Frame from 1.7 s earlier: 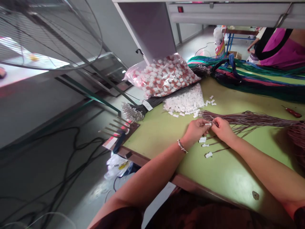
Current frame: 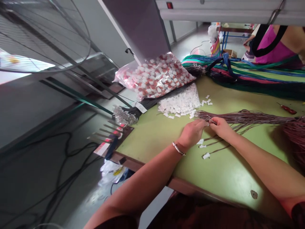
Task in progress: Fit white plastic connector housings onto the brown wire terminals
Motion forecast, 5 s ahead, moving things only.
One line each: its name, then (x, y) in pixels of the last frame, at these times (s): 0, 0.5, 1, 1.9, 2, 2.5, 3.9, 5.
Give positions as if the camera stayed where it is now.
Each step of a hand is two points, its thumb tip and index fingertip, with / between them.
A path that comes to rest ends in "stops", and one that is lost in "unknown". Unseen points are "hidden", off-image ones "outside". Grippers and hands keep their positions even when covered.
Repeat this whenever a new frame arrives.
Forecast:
white connector housing: (206, 125) (207, 125) (208, 125) (203, 143) stops
white connector housing: hidden hidden hidden hidden (192, 117) (197, 123) (201, 125) (204, 127)
left hand: (204, 128)/(210, 127) (208, 126)/(206, 126) (208, 126)/(206, 126) (193, 120)/(192, 120) (192, 118)/(193, 116) (195, 119)/(196, 121) (204, 127)/(202, 126) (207, 129)/(204, 129)
right hand: (211, 126)/(211, 127) (210, 126)/(210, 128) (210, 127)/(211, 128) (208, 121)/(208, 121) (207, 122)/(208, 123) (208, 123)/(209, 126) (210, 126)/(210, 127) (208, 128)/(209, 129)

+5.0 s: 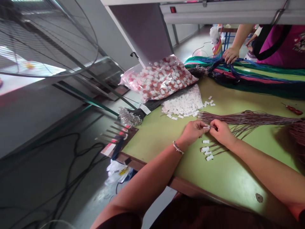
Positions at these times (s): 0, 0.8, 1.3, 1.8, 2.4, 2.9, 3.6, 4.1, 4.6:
white connector housing: (207, 128) (208, 144) stops
white connector housing: hidden hidden hidden hidden hidden (201, 121) (205, 124) stops
small bunch of brown wires: (228, 126) (231, 122) (231, 123) (231, 125) (233, 124) stops
left hand: (210, 129)/(206, 129) (210, 108)/(210, 108) (202, 111)/(203, 112) (187, 119)/(190, 117) (191, 125)/(194, 124) (203, 123)/(202, 119) (207, 127)/(206, 122) (206, 123)/(207, 124) (206, 122)/(204, 127)
right hand: (211, 129)/(212, 130) (212, 124)/(212, 124) (212, 125)/(212, 128) (214, 128)/(214, 128) (215, 126)/(214, 127) (216, 125)/(216, 126) (217, 125)/(217, 126) (216, 127)/(217, 128) (216, 128)/(217, 128)

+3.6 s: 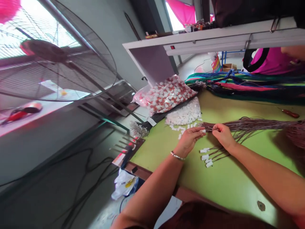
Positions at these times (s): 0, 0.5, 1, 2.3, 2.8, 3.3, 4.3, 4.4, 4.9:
white connector housing: (203, 131) (200, 132) (199, 133) (203, 136) (201, 152) stops
white connector housing: hidden hidden hidden hidden hidden (189, 126) (205, 134) (206, 134) (203, 132)
left hand: (204, 133)/(204, 129) (204, 130)/(204, 131) (203, 129)/(202, 133) (209, 137)/(207, 138) (192, 126)/(192, 125) (191, 128)/(192, 125) (207, 137)/(207, 133) (207, 137)/(208, 134) (205, 133)/(204, 131)
right hand: (214, 132)/(214, 133) (213, 133)/(214, 134) (213, 134)/(214, 135) (210, 137)/(212, 138) (209, 130)/(210, 132) stops

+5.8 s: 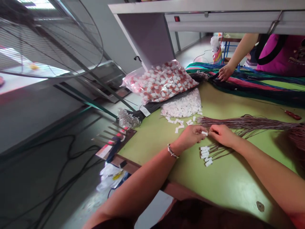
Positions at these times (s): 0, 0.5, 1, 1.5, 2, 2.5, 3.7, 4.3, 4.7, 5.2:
white connector housing: (204, 134) (206, 151) stops
white connector housing: hidden hidden hidden hidden (193, 123) (199, 126) (206, 127) (207, 128) (208, 131) (203, 134)
left hand: (207, 137)/(209, 136) (202, 122)/(205, 123) (201, 135)/(201, 133) (189, 118)/(190, 119) (191, 124)/(194, 125) (199, 124)/(199, 122) (207, 129)/(205, 128) (208, 129)/(207, 128) (209, 132)/(209, 131) (197, 120)/(196, 120)
right hand: (209, 134)/(211, 136) (207, 134)/(209, 133) (206, 135)/(207, 133) (208, 130)/(206, 128) (208, 128)/(208, 128) (212, 126)/(214, 129) (213, 127)/(213, 128) (214, 129)/(214, 130) (212, 131)/(213, 132) (210, 127)/(210, 126)

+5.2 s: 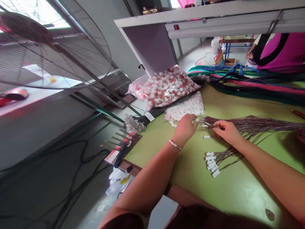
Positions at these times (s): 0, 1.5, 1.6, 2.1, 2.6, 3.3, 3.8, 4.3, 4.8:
white connector housing: (195, 120) (204, 130) (204, 130) (208, 129) (208, 131) stops
left hand: (199, 123)/(199, 123) (205, 125)/(204, 129) (205, 124)/(204, 129) (209, 128)/(207, 129) (211, 131)/(208, 131) (211, 130)/(208, 131) (214, 133)/(210, 134) (213, 132)/(210, 131) (215, 132)/(212, 132)
right hand: (214, 130)/(213, 129) (216, 130)/(216, 131) (216, 130)/(216, 131) (214, 131)/(213, 132) (214, 133)/(213, 135) stops

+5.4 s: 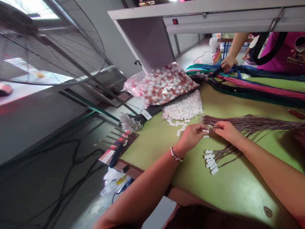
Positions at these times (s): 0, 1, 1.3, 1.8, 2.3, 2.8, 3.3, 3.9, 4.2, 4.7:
white connector housing: (206, 131) (207, 143) stops
white connector housing: hidden hidden hidden (206, 129) (206, 128) (206, 129) (206, 129) (210, 130) (209, 131) (209, 135)
left hand: (207, 133)/(208, 132) (190, 121)/(190, 120) (190, 122)/(194, 120) (206, 127)/(203, 128) (207, 125)/(204, 129) (207, 125)/(205, 128) (207, 125)/(205, 129) (212, 129)/(209, 131) (212, 130)/(209, 132) (214, 137)/(211, 138)

